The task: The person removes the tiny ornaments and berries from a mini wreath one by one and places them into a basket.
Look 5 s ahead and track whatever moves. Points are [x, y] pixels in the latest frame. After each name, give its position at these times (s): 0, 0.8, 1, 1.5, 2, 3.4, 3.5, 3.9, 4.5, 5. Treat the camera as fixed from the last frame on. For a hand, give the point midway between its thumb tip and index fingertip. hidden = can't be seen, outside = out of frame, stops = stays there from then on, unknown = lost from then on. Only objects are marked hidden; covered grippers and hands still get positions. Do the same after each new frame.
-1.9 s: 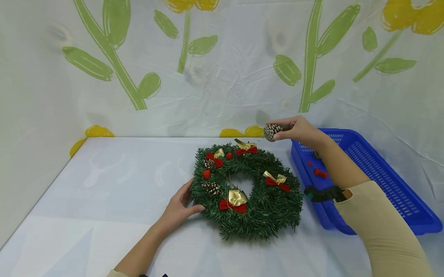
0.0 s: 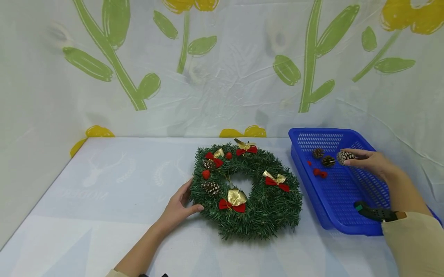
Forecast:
white-tipped pine cone: [345, 158] [338, 172] [335, 175] stops
right hand: [341, 155] [337, 172] [336, 175] [339, 165] [337, 154] [303, 160] [300, 163] [288, 175] [266, 183] [238, 187]

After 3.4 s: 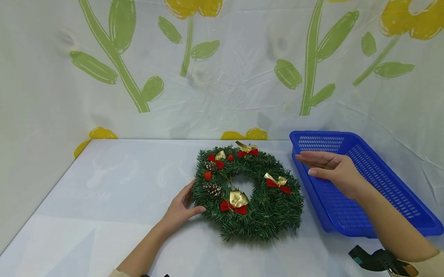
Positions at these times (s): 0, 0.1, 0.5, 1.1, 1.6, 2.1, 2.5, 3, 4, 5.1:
long brown pine cone: [213, 189] [213, 189] [213, 189] [213, 189] [213, 189] [213, 189] [213, 189] [213, 189] [216, 189] [224, 189]
right hand: [304, 162] [301, 165] [289, 176] [268, 184] [240, 189] [221, 186] [212, 187] [209, 190] [210, 191] [219, 190]

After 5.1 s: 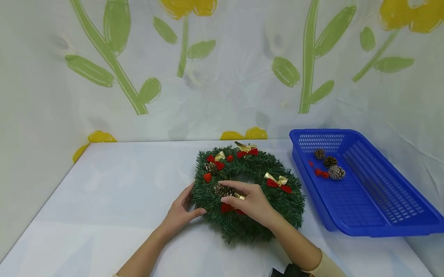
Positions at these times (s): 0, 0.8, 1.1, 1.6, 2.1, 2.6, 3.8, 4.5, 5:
long brown pine cone: [224, 190] [253, 183] [265, 182] [288, 185] [313, 179] [330, 174] [351, 151] [349, 157] [347, 168]
right hand: [219, 191] [250, 186] [262, 183] [285, 185] [309, 180] [328, 174] [353, 152] [351, 158] [349, 166]

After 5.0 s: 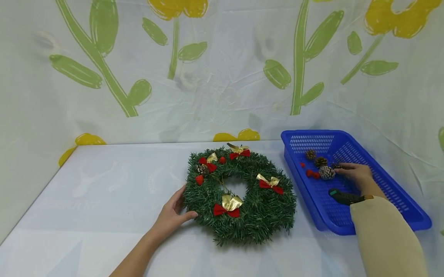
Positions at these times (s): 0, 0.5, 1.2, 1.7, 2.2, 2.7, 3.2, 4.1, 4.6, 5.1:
right hand: [338, 166] [338, 153] [323, 141] [306, 131] [284, 128] [262, 128] [238, 133] [221, 154] [222, 159] [221, 161]

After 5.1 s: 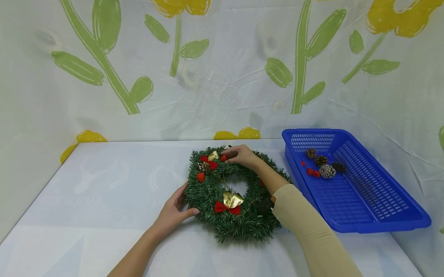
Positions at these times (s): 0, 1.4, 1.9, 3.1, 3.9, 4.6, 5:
red berry ball: [224, 158] [233, 148] [240, 151] [272, 150] [304, 149] [317, 150] [317, 165]
right hand: [222, 159] [230, 149] [237, 153] [270, 152] [302, 152] [316, 154] [315, 167]

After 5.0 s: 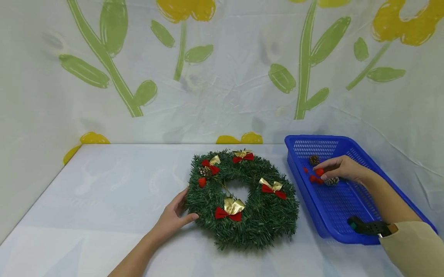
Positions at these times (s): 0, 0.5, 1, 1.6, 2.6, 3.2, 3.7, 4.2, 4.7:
red berry ball: [319, 172] [315, 178] [313, 184] hidden hidden [311, 178] stops
right hand: [318, 174] [316, 182] [311, 189] [306, 192] [307, 179] [309, 164] [316, 154] [310, 146] [293, 154]

